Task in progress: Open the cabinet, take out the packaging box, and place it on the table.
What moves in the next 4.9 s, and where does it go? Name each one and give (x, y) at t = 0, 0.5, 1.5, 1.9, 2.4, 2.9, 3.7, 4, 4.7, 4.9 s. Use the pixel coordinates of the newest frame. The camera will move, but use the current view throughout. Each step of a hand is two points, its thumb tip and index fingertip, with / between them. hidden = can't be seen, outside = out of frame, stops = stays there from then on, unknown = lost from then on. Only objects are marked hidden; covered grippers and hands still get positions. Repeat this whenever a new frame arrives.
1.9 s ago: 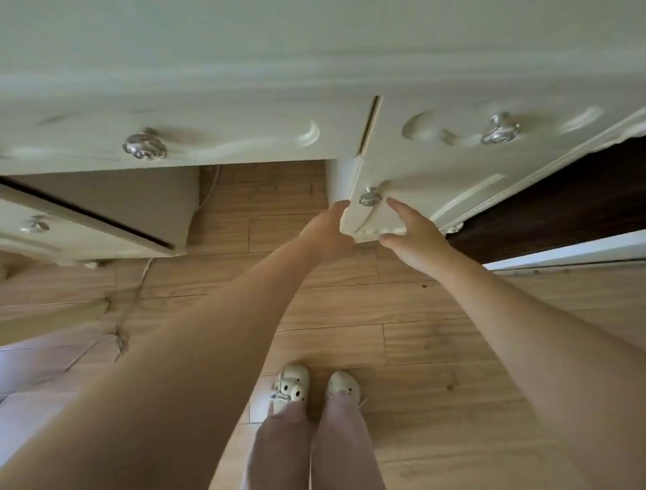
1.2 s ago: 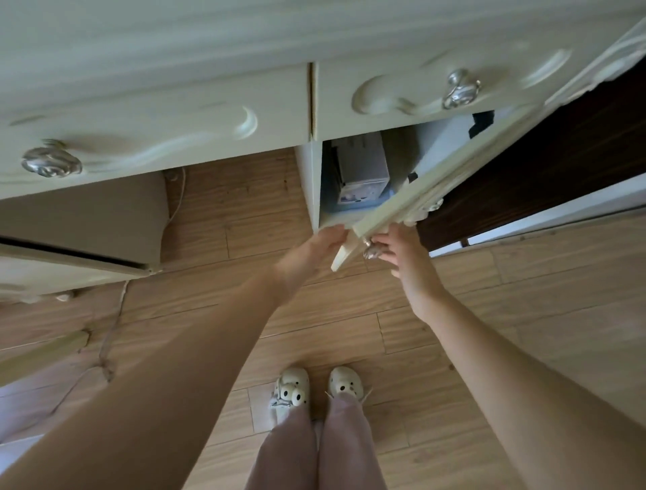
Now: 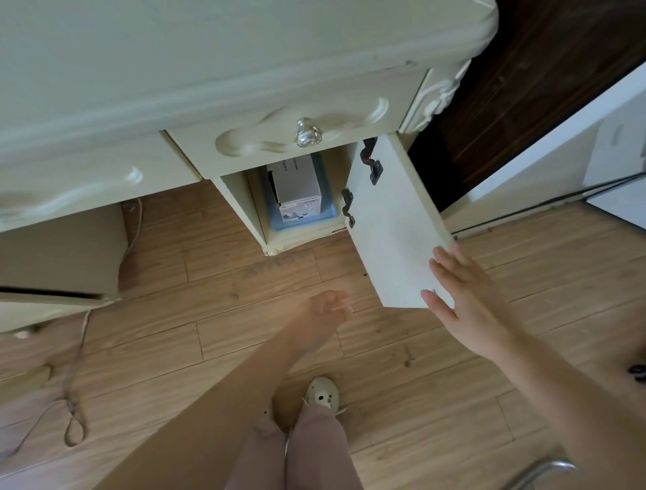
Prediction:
cream cabinet door: (399, 227) (397, 206) stops
white Electrolux cardboard box: (297, 188) (297, 188) (293, 177) (292, 176) (299, 194) (297, 193) (299, 215) (298, 223) (303, 216) (305, 219)
light blue plastic tray: (301, 222) (301, 222) (301, 222) (301, 222) (301, 222) (301, 222) (270, 216) (294, 269) (295, 242) (295, 242)
left hand: (359, 311)/(354, 296) (330, 276)/(331, 261) (284, 217)/(291, 203) (285, 211)/(282, 193) (292, 216)/(275, 209) (290, 218)/(273, 202) (287, 242)/(276, 225) (289, 245)/(277, 226) (287, 233)/(277, 213) (287, 231)/(273, 208)
right hand: (425, 287)/(431, 257) (387, 296)/(380, 271) (301, 209)/(304, 190) (304, 193)/(312, 179) (329, 198)/(325, 202) (327, 200)/(315, 210) (321, 218)/(317, 226) (312, 232)/(311, 233) (319, 214)/(320, 230) (327, 210)/(324, 233)

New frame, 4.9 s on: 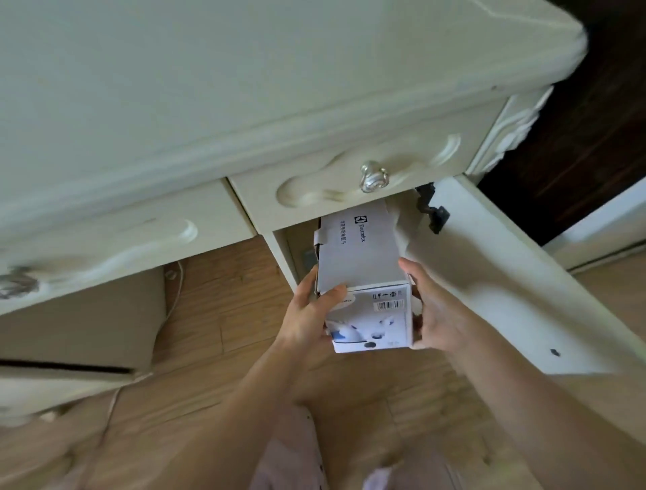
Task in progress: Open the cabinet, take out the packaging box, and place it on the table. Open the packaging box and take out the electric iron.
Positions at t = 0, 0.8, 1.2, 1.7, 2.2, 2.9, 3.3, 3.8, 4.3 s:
white Electrolux cardboard box: (361, 275) (535, 348) hidden hidden hidden outside outside outside outside
left hand: (346, 289)/(327, 264) (494, 382)/(418, 301) unknown
right hand: (390, 263)/(384, 291) outside/(582, 423) unknown

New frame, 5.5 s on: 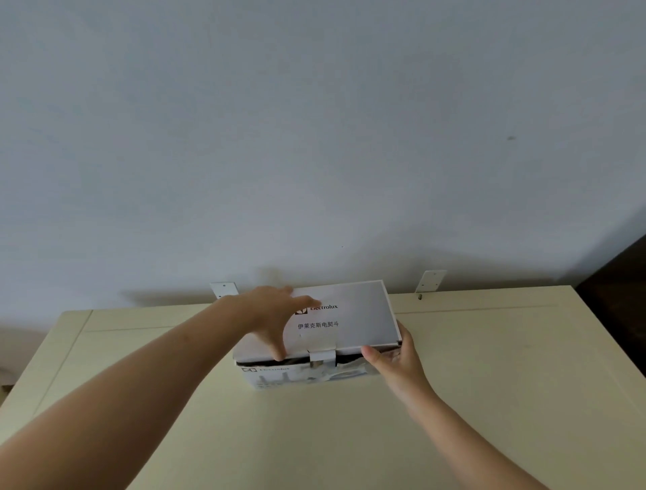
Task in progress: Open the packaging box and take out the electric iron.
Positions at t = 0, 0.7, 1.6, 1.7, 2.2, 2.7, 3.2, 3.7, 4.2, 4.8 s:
white Electrolux cardboard box: (318, 333) (317, 340) (311, 341) (310, 341) (305, 316) (310, 319) (310, 324) (307, 326) (304, 324) (302, 325)
white and blue electric iron: hidden hidden (302, 335) (302, 335) (302, 335) (302, 335) (302, 335) (287, 332) stops
white power cord with plug: hidden hidden (307, 344) (307, 344) (307, 344) (307, 344) (307, 344) (307, 344) (307, 344) (252, 345)
left hand: (284, 359)/(320, 300) (299, 364)/(309, 291) (299, 323)/(305, 292) (296, 306)/(303, 286) (258, 272)/(265, 259) (270, 374)/(284, 286) (268, 370)/(278, 281) (265, 373)/(264, 282) stops
right hand: (360, 354)/(381, 324) (343, 366)/(358, 344) (347, 356)/(357, 318) (351, 337)/(356, 299) (331, 256)/(343, 217) (334, 257)/(349, 225) (304, 331)/(301, 309) (326, 375)/(301, 311) (314, 336)/(302, 326) (308, 331)/(289, 315)

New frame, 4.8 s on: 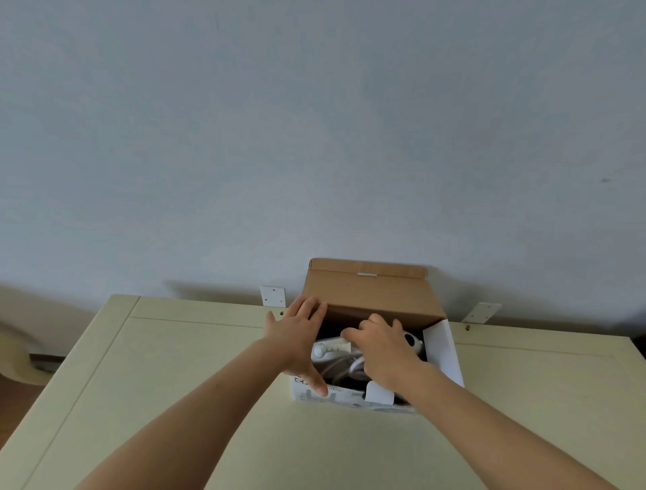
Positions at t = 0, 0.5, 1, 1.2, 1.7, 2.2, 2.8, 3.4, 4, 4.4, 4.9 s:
white Electrolux cardboard box: (376, 349) (374, 345) (376, 341) (368, 336) (369, 339) (379, 335) stops
white and blue electric iron: (358, 351) (356, 353) (386, 354) (387, 354) (387, 346) (398, 329) (372, 296) (165, 406) (35, 415) (32, 402) (28, 423)
white power cord with plug: (345, 369) (350, 367) (422, 374) (434, 377) (412, 370) (437, 361) (436, 399) outside outside outside outside
left hand: (326, 393)/(322, 298) (326, 392)/(324, 299) (393, 365)/(392, 326) (383, 369)/(399, 329) (369, 367)/(368, 338) (374, 338)/(373, 310) (350, 315)/(330, 289) (173, 429)/(138, 413) (80, 466)/(60, 426) (78, 449)/(61, 411) (60, 442)/(60, 427)
right hand: (365, 352)/(344, 332) (375, 352)/(352, 335) (448, 329)/(448, 301) (450, 363)/(451, 355) (456, 363)/(449, 354) (449, 358)/(449, 352) (404, 328)/(398, 271) (201, 400)/(203, 346) (105, 378)/(112, 393) (102, 365)/(109, 364) (150, 451)/(141, 451)

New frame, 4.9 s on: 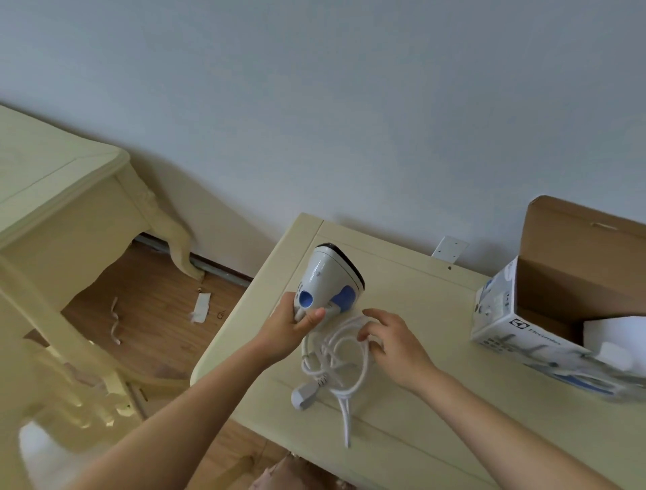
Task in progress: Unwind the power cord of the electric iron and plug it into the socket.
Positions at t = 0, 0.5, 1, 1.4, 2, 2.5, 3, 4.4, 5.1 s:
white power cord with plug: (335, 366) (341, 369) (348, 352) (361, 350) (349, 354) (321, 363) (322, 358) (355, 380) (349, 386)
left hand: (326, 307)/(310, 298) (322, 411)/(316, 371) (324, 372)/(330, 364) (329, 374)/(337, 349) (341, 362)/(351, 356) (321, 350)/(326, 362) (319, 358)/(331, 353) (371, 358)/(360, 347) (387, 336)/(378, 346)
right hand: (368, 340)/(358, 338) (348, 363)/(342, 343) (370, 376)/(383, 356) (380, 373)/(359, 343) (357, 370)/(326, 336) (339, 355)/(328, 351) (350, 382)/(351, 364) (411, 346)/(422, 331) (364, 376)/(377, 352)

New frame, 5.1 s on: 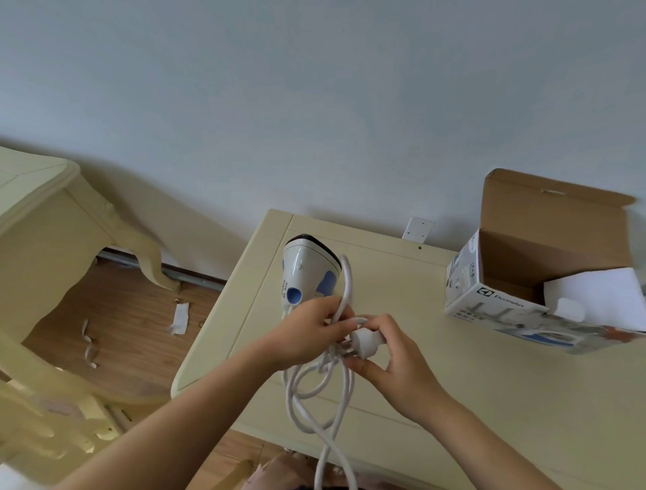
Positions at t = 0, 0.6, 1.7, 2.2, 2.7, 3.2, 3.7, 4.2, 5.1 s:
white power cord with plug: (328, 372) (320, 365) (323, 353) (348, 352) (346, 349) (333, 364) (347, 344) (375, 363) (358, 367)
left hand: (360, 319)/(353, 330) (334, 318)/(328, 319) (336, 301)/(339, 292) (314, 334)/(315, 333) (309, 315)/(318, 315) (309, 342)/(321, 339) (258, 376)/(262, 362) (298, 387)/(275, 343) (248, 349)/(265, 375)
right hand: (341, 360)/(352, 335) (353, 327)/(332, 328) (381, 334)/(373, 341) (404, 341)/(404, 347) (372, 389)/(368, 390) (365, 352)/(339, 314) (412, 296)/(416, 309) (420, 286)/(424, 321) (438, 288)/(433, 282)

